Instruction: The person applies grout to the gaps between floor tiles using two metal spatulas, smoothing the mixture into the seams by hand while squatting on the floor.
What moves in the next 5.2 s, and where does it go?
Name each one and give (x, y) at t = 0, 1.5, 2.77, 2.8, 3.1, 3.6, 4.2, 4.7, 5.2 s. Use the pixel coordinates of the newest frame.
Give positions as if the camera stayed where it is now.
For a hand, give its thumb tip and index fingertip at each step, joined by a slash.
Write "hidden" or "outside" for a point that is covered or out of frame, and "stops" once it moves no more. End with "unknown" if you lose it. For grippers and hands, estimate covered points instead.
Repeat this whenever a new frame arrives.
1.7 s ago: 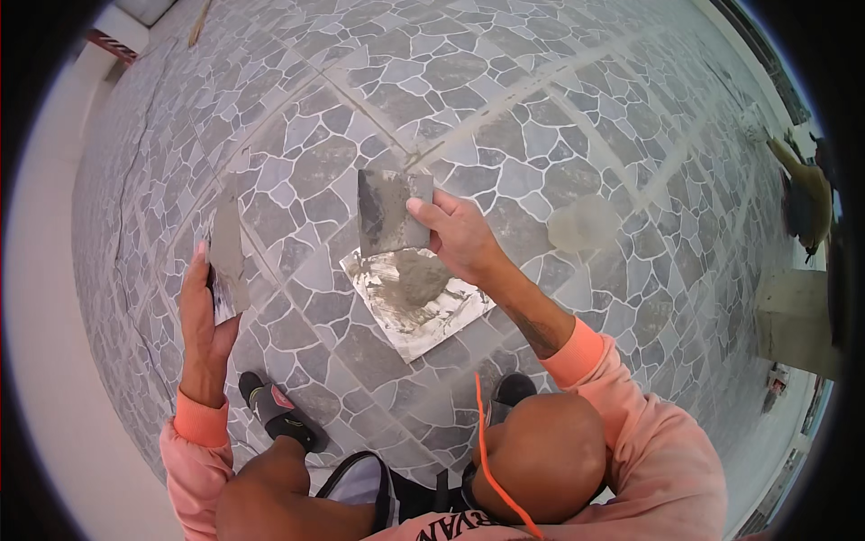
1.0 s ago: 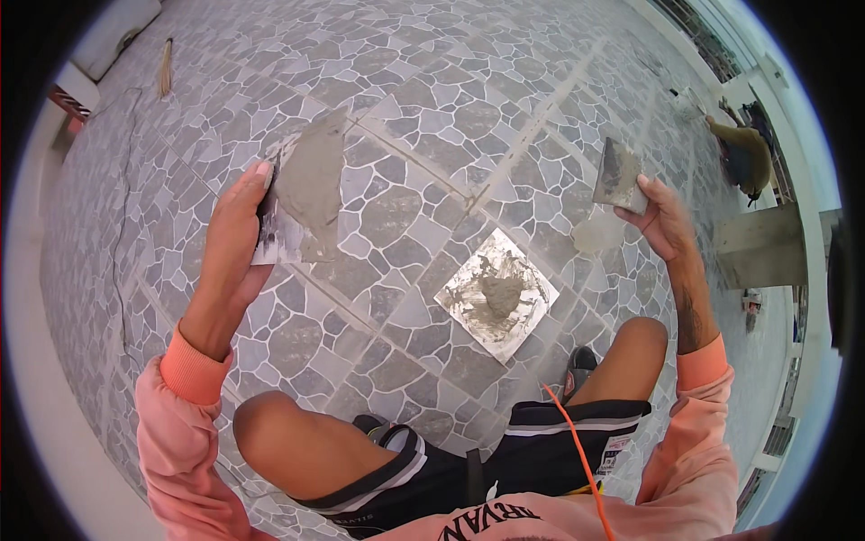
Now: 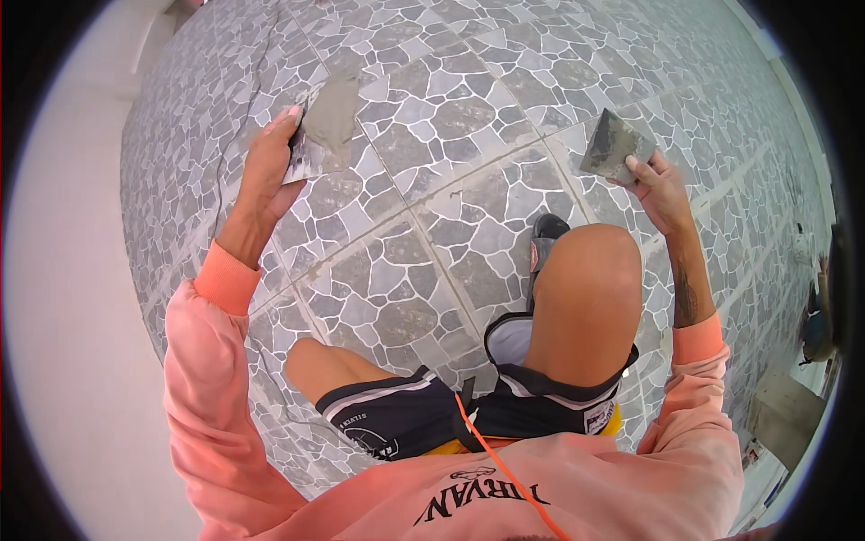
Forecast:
metal spatula with black handle: (323, 130) (547, 67) (515, 111) (515, 110) (516, 112) (520, 114) (525, 116) (535, 114) (540, 118)
pink rubber grout spreader: (616, 149) (645, 119) (648, 109) (644, 108) (656, 124) (652, 145) (666, 171) (675, 192) (691, 204)
left hand: (295, 111)/(315, 107) (544, 47)/(551, 56) (507, 85)/(506, 93) (510, 86)/(510, 94) (509, 88)/(510, 97) (514, 88)/(513, 95) (519, 89)/(521, 97) (533, 90)/(536, 98) (536, 93)/(539, 101)
right hand: (634, 153)/(623, 139) (657, 118)/(649, 120) (647, 111)/(649, 111) (648, 109)/(650, 108) (659, 130)/(659, 127) (655, 157)/(654, 149) (673, 182)/(672, 174) (677, 203)/(676, 198) (694, 212)/(693, 206)

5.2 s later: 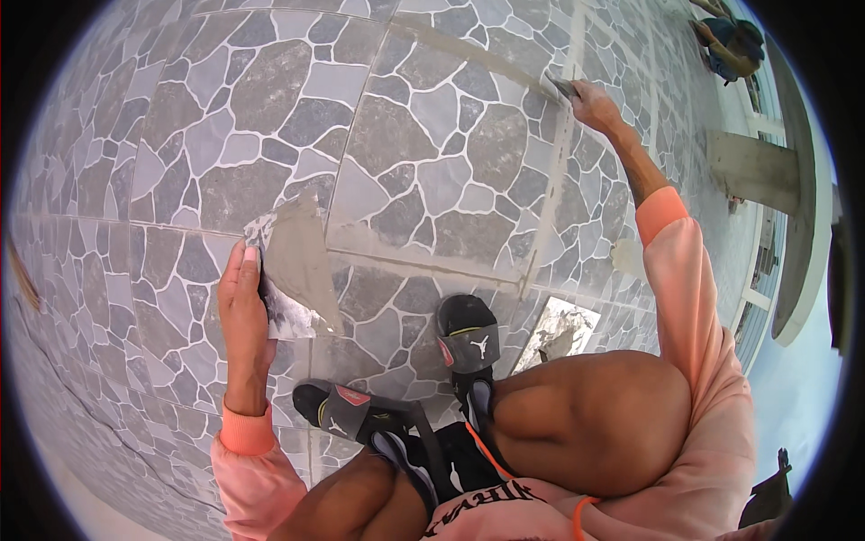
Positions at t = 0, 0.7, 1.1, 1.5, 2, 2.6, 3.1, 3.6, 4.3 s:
metal spatula with black handle: (295, 270) (334, 230) (330, 233) (332, 213) (313, 284) (306, 286) (295, 306) (287, 314) (277, 308)
pink rubber grout spreader: (562, 88) (494, 124) (389, 205) (438, 192) (572, 96) (573, 113) (491, 55) (387, 9) (384, 23)
left hand: (251, 250)/(267, 232) (291, 206)/(312, 191) (289, 202)/(311, 187) (280, 194)/(301, 181) (273, 264)/(287, 248) (264, 268)/(280, 252) (246, 289)/(261, 270) (231, 302)/(244, 277) (226, 294)/(238, 272)
right hand: (573, 97)/(567, 87) (518, 133)/(503, 113) (457, 210)/(397, 217) (490, 199)/(443, 197) (587, 106)/(584, 99) (571, 107)/(580, 107) (480, 44)/(496, 54) outside/(388, 5) (412, 23)/(387, 15)

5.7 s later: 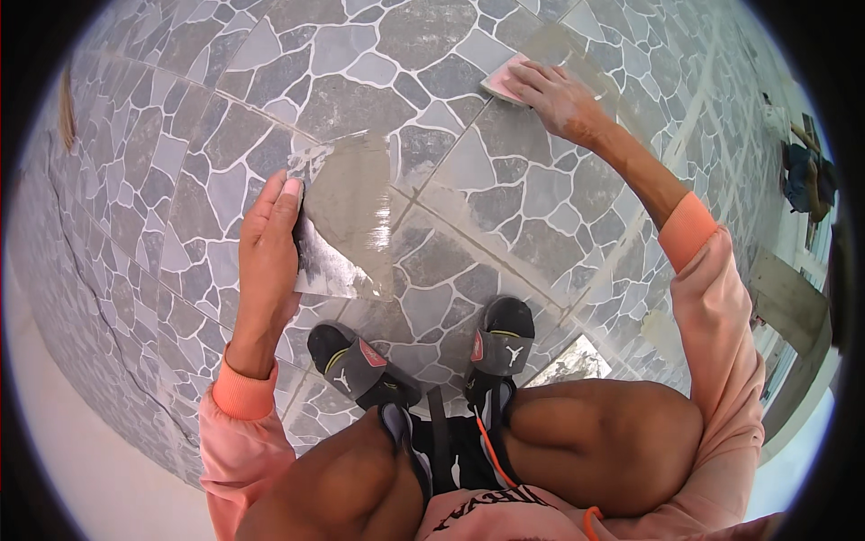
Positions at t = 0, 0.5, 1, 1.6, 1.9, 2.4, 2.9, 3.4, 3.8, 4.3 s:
metal spatula with black handle: (342, 216) (344, 221) (354, 200) (365, 195) (367, 187) (342, 187) (339, 183) (328, 191) (327, 183) (317, 194)
pink rubber grout spreader: (510, 80) (499, 114) (496, 131) (426, 171) (445, 183) (478, 115) (468, 136) (453, 166) (452, 178) (560, 24)
left hand: (296, 186)/(305, 172) (289, 183)/(300, 167) (306, 168)/(329, 155) (325, 149)/(345, 156) (317, 153)/(334, 158) (284, 161)/(297, 142) (284, 156)/(296, 141) (276, 163)/(294, 145) (269, 158)/(279, 142) (262, 166)/(275, 150)
right hand: (541, 100)/(510, 80) (521, 137)/(502, 122) (519, 149)/(499, 140) (496, 193)/(436, 180) (502, 201)/(456, 192) (514, 124)/(487, 109) (493, 157)/(471, 144) (484, 198)/(462, 180) (471, 201)/(462, 193) (568, 24)/(572, 20)

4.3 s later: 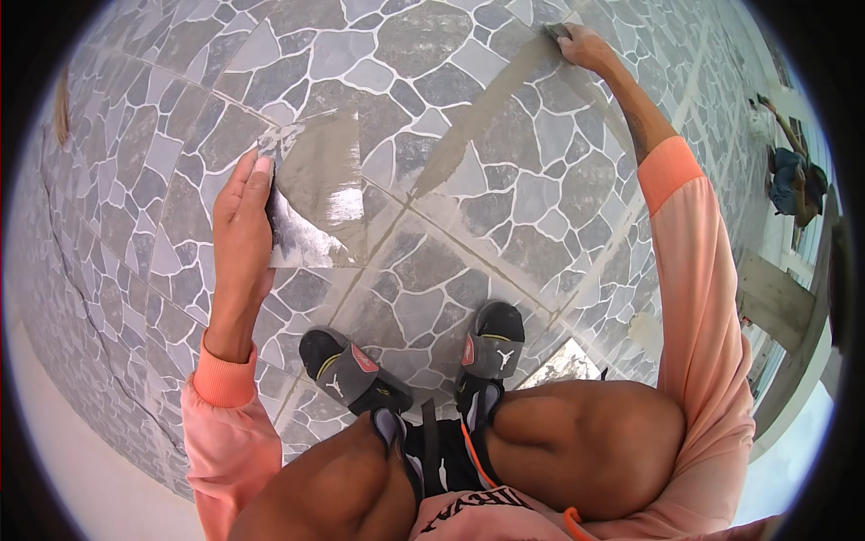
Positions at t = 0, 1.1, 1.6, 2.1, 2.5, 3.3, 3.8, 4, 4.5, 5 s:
metal spatula with black handle: (316, 192) (308, 182) (376, 185) (452, 155) (454, 140) (396, 167) (357, 107) (345, 9) outside (717, 73)
pink rubber grout spreader: (556, 34) (461, 200) (542, 176) (529, 199) (535, 180) (555, 31) (600, 112) (631, 157) (673, 172) (766, 179)
left hand: (264, 160)/(274, 146) (260, 162)/(268, 145) (335, 161)/(352, 149) (413, 123)/(438, 110) (398, 104)/(430, 94) (347, 139)/(356, 123) (314, 63)/(327, 62) outside outside (717, 41)/(715, 49)
right hand: (563, 35)/(567, 31) (475, 188)/(460, 186) (574, 183)/(550, 159) (538, 224)/(555, 185) (548, 215)/(541, 186) (581, 46)/(557, 29) (613, 131)/(596, 119) (636, 175)/(625, 165) (681, 191)/(672, 169) (784, 200)/(771, 168)

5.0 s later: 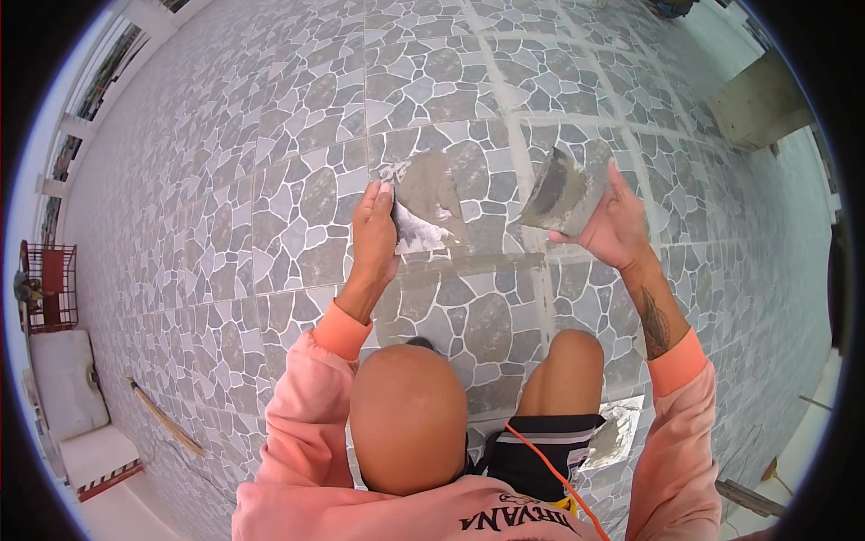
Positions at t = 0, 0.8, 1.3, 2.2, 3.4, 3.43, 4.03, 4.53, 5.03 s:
metal spatula with black handle: (424, 203) (481, 109) (463, 96) (335, 219) (346, 282) (346, 282) (354, 270) (345, 271) (353, 256)
pink rubber grout spreader: (564, 191) (608, 153) (523, 76) (496, 107) (463, 118) (459, 122) (425, 126) (486, 115) (411, 123)
left hand: (389, 187)/(404, 179) (457, 81)/(475, 82) (439, 66)/(457, 71) (308, 196)/(315, 195) (312, 275)/(320, 272) (312, 274)/(321, 271) (321, 265)/(328, 262) (314, 265)/(321, 259) (319, 253)/(328, 247)
right hand: (606, 165)/(560, 165) (648, 143)/(605, 139) (568, 99)/(524, 67) (511, 112)/(505, 108) (475, 115)/(472, 110) (471, 119)/(468, 114) (432, 126)/(431, 120) (474, 112)/(490, 111) (418, 125)/(416, 120)

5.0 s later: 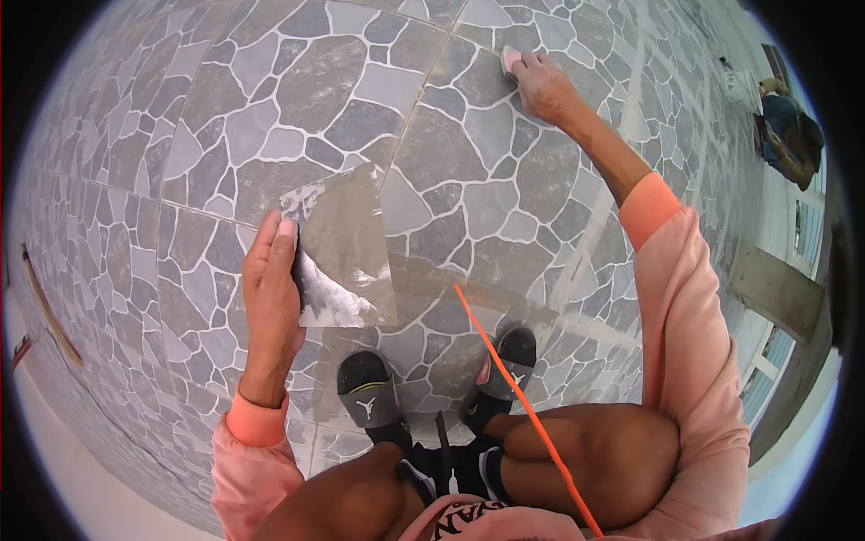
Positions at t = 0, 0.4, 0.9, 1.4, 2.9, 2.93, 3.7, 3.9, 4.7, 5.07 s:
metal spatula with black handle: (343, 250) (335, 251) (343, 238) (329, 195) (342, 215) (342, 217) (324, 220) (326, 222) (333, 223) (313, 253)
pink rubber grout spreader: (512, 61) (508, 73) (479, 33) (407, 89) (443, 28) (446, 20) (435, 22) (409, 7) (611, 142) (572, 103)
left hand: (284, 225)/(299, 204) (279, 224)/(289, 202) (285, 211)/(300, 189) (281, 170)/(303, 160) (297, 186)/(314, 172) (298, 186)/(315, 173) (276, 194)/(295, 181) (282, 196)/(296, 182) (281, 191)/(299, 175) (260, 232)/(275, 214)
right hand: (522, 72)/(522, 62) (525, 69)/(528, 62) (485, 27)/(493, 30) (462, 93)/(428, 75) (454, 29)/(452, 20) (456, 25)/(455, 17) (446, 18)/(434, 11) (455, 9)/(423, 0) (633, 150)/(608, 140) (600, 117)/(577, 99)

